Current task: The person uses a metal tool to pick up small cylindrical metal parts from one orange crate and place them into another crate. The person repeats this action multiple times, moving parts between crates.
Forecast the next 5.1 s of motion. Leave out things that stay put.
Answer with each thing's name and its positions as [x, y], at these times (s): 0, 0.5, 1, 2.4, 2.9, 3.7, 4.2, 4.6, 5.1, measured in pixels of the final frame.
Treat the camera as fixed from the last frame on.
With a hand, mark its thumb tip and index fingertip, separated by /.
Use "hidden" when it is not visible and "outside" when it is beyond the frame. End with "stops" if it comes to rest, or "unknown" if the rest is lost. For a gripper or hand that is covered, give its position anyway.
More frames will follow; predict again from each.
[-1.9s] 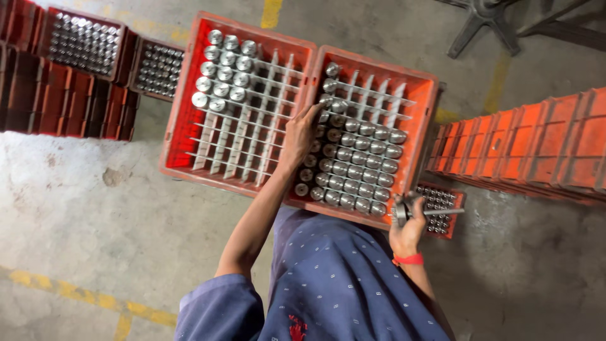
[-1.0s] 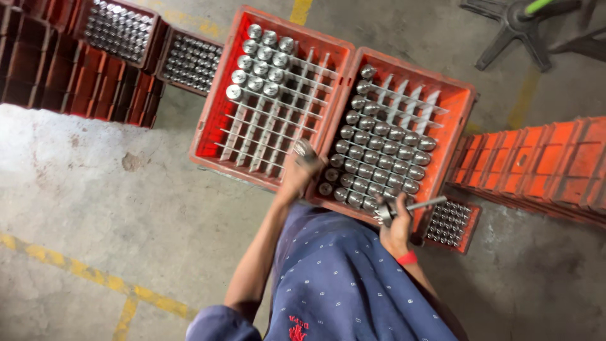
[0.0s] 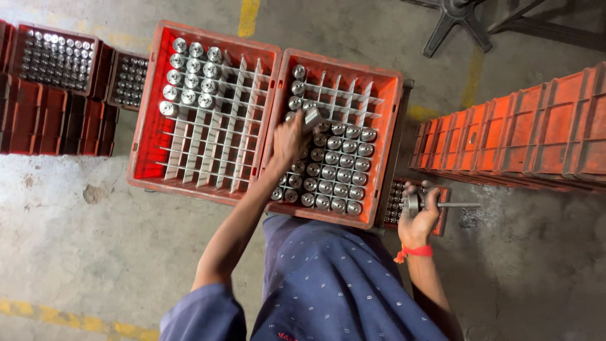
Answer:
metal gauge tool with long rod handle: [424, 204] [395, 214] [364, 207] [408, 208] [396, 218] [351, 212] [346, 210] [374, 230] [383, 237]
shiny metal cylinder: [311, 117] [307, 93] stops
shiny metal cylinder: [167, 108] [167, 108] [163, 108] [310, 150] [310, 77] stops
shiny metal cylinder: [205, 100] [205, 100] [205, 100] [205, 100] [205, 100] [193, 110] [304, 217] [348, 234] [362, 247]
left hand: [318, 128]/[302, 115] [264, 113]/[262, 99] [180, 106]/[159, 101] [322, 157]/[306, 140] [293, 101]/[294, 88] [206, 110]/[182, 95] [313, 225]/[310, 212] [351, 241]/[353, 224] [373, 259]/[366, 239]
right hand: [438, 189]/[424, 185] [405, 198]/[392, 197] [370, 192]/[359, 191] [424, 194]/[410, 191] [408, 204]/[396, 201] [343, 211]/[339, 208] [336, 227]/[338, 200] [359, 248]/[361, 213] [373, 261]/[371, 229]

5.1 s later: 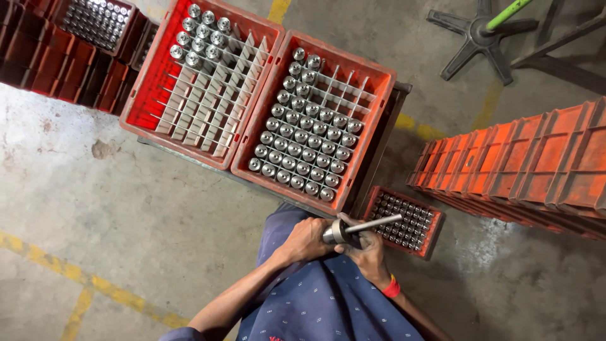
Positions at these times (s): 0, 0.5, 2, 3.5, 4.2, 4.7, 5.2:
metal gauge tool with long rod handle: [352, 228] [398, 203] [319, 165] [368, 188] [338, 181] [312, 164] [323, 182]
shiny metal cylinder: [329, 234] [313, 98] [316, 93] stops
shiny metal cylinder: [192, 59] [192, 59] [230, 108] [321, 79] stops
shiny metal cylinder: [177, 52] [177, 52] [177, 52] [177, 52] [174, 49] [268, 157] [301, 190]
left hand: [338, 249]/[337, 230] [320, 108]/[312, 80] [256, 115]/[250, 118] [293, 93]/[298, 78] [193, 52]/[173, 37] [275, 170]/[276, 153] [304, 206]/[309, 193]
right hand: [337, 249]/[342, 218] [383, 210]/[391, 196] [306, 175]/[314, 160] [354, 195]/[361, 184] [326, 189]/[333, 177] [300, 176]/[309, 159] [310, 197]/[317, 174]

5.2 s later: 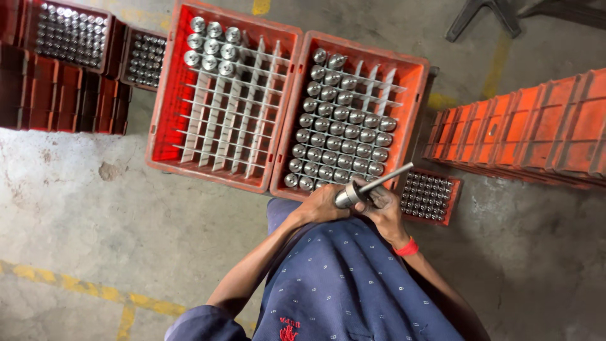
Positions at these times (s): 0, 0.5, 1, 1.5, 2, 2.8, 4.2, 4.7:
metal gauge tool with long rod handle: [365, 188] [431, 186] [407, 194] [387, 190] [358, 165] [436, 179] [371, 180] [365, 184]
shiny metal cylinder: [344, 199] [348, 71] [354, 64] stops
shiny metal cylinder: [226, 68] [226, 68] [226, 68] [225, 66] [321, 174] [352, 119] [362, 100] [362, 100]
shiny metal cylinder: [209, 63] [209, 63] [209, 63] [209, 63] [209, 63] [209, 63] [257, 110] [341, 192]
left hand: [348, 214]/[350, 198] [345, 85]/[346, 46] [262, 78]/[259, 59] [239, 70]/[220, 54] [323, 180]/[322, 163] [356, 131]/[345, 109] [282, 116]/[276, 117] [348, 206]/[347, 189]
right hand: [356, 206]/[357, 180] [416, 190]/[419, 186] [396, 201]/[397, 190] [377, 197]/[378, 185] [347, 181]/[353, 160] [420, 183]/[430, 170] [361, 191]/[367, 172] [354, 199]/[359, 174]

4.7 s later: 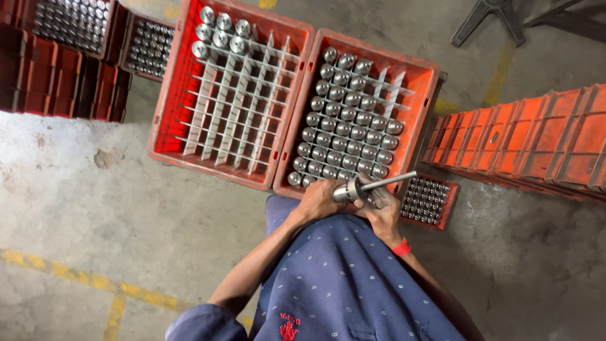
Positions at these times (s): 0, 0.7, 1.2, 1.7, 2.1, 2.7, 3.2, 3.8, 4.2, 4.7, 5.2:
metal gauge tool with long rod handle: [367, 187] [417, 181] [407, 196] [396, 198] [364, 174] [369, 186] [434, 189] [409, 206] [399, 205] [363, 175] [366, 179]
shiny metal cylinder: [343, 193] [370, 88] stops
shiny metal cylinder: [200, 48] [200, 48] [200, 48] [194, 46] [294, 149] [347, 197] [373, 72] [379, 69] stops
shiny metal cylinder: [238, 45] [238, 45] [238, 45] [238, 45] [238, 45] [238, 45] [238, 45] [238, 45] [238, 43] [309, 163] [335, 187]
left hand: [349, 208]/[348, 190] [355, 101]/[375, 72] [261, 60]/[232, 37] [208, 50]/[187, 33] [306, 152]/[298, 150] [357, 211]/[351, 195] [362, 81]/[368, 57] [262, 55]/[239, 33] [255, 45]/[238, 29] [322, 172]/[318, 165] [337, 193]/[334, 181]
right hand: [355, 201]/[361, 176] [403, 188]/[411, 175] [393, 202]/[399, 188] [384, 204]/[388, 194] [354, 187]/[359, 167] [361, 202]/[365, 178] [419, 195]/[427, 182] [396, 211]/[402, 198] [387, 211]/[393, 199] [354, 190]/[361, 170] [354, 191]/[360, 170]

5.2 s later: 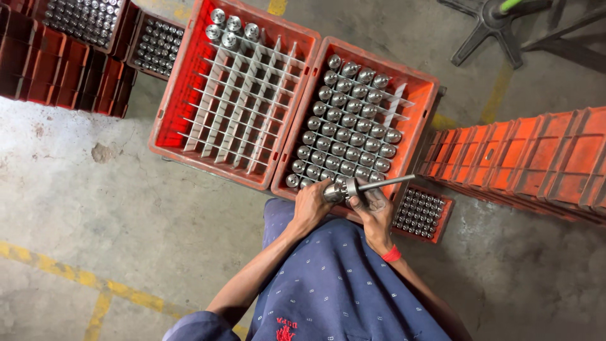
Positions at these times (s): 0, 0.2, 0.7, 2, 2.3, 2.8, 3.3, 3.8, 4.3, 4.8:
metal gauge tool with long rod handle: [364, 187] [371, 190] [405, 191] [379, 213] [380, 210] [356, 184] [393, 186] [407, 195] [396, 205] [382, 206]
shiny metal cylinder: [333, 193] [343, 195] [364, 179] [385, 115] stops
shiny metal cylinder: [251, 30] [251, 30] [251, 30] [253, 29] [248, 60] [330, 191] [355, 186] [396, 118] stops
left hand: [335, 199]/[332, 188] [341, 202]/[339, 190] [364, 189]/[360, 168] [272, 28]/[255, 19] [260, 72]/[242, 51] [332, 201]/[329, 189] [360, 200]/[355, 176] [376, 131]/[403, 112] [250, 62]/[227, 30] [243, 48]/[227, 28]
right hand: [352, 198]/[358, 178] [359, 200]/[365, 182] [391, 198]/[400, 183] [367, 218]/[373, 208] [366, 215]/[371, 205] [346, 197]/[354, 177] [381, 195]/[388, 180] [395, 202]/[402, 191] [384, 213]/[392, 199] [370, 211]/[376, 201]

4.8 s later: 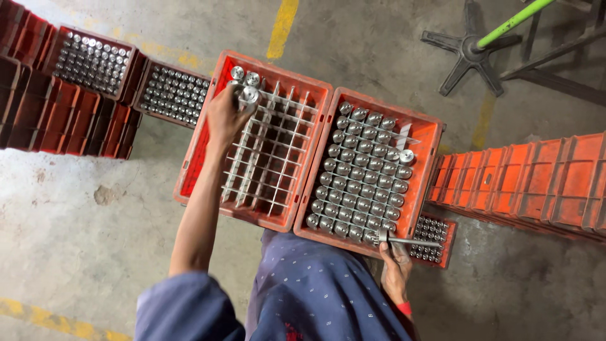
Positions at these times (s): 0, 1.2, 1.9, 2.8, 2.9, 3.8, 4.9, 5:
metal gauge tool with long rod handle: [394, 239] [415, 217] [432, 244] [399, 243] [395, 238] [380, 241] [417, 240] [414, 241]
shiny metal cylinder: [249, 96] [353, 201] [398, 142] stops
shiny metal cylinder: [233, 86] [233, 86] [233, 86] [226, 90] [228, 106] [360, 245] [409, 144] [409, 144]
left hand: [258, 100]/[243, 83] [363, 211]/[353, 186] [383, 146]/[382, 138] [235, 94]/[220, 80] [226, 121]/[216, 98] [367, 256]/[364, 238] [313, 115]/[309, 89] [278, 103]/[263, 74]
right hand: [382, 245]/[386, 233] [401, 226]/[403, 214] [419, 250]/[421, 243] [388, 249]/[390, 239] [384, 243]/[383, 236] [372, 256]/[376, 232] [405, 247]/[413, 232] [401, 248]/[409, 233]

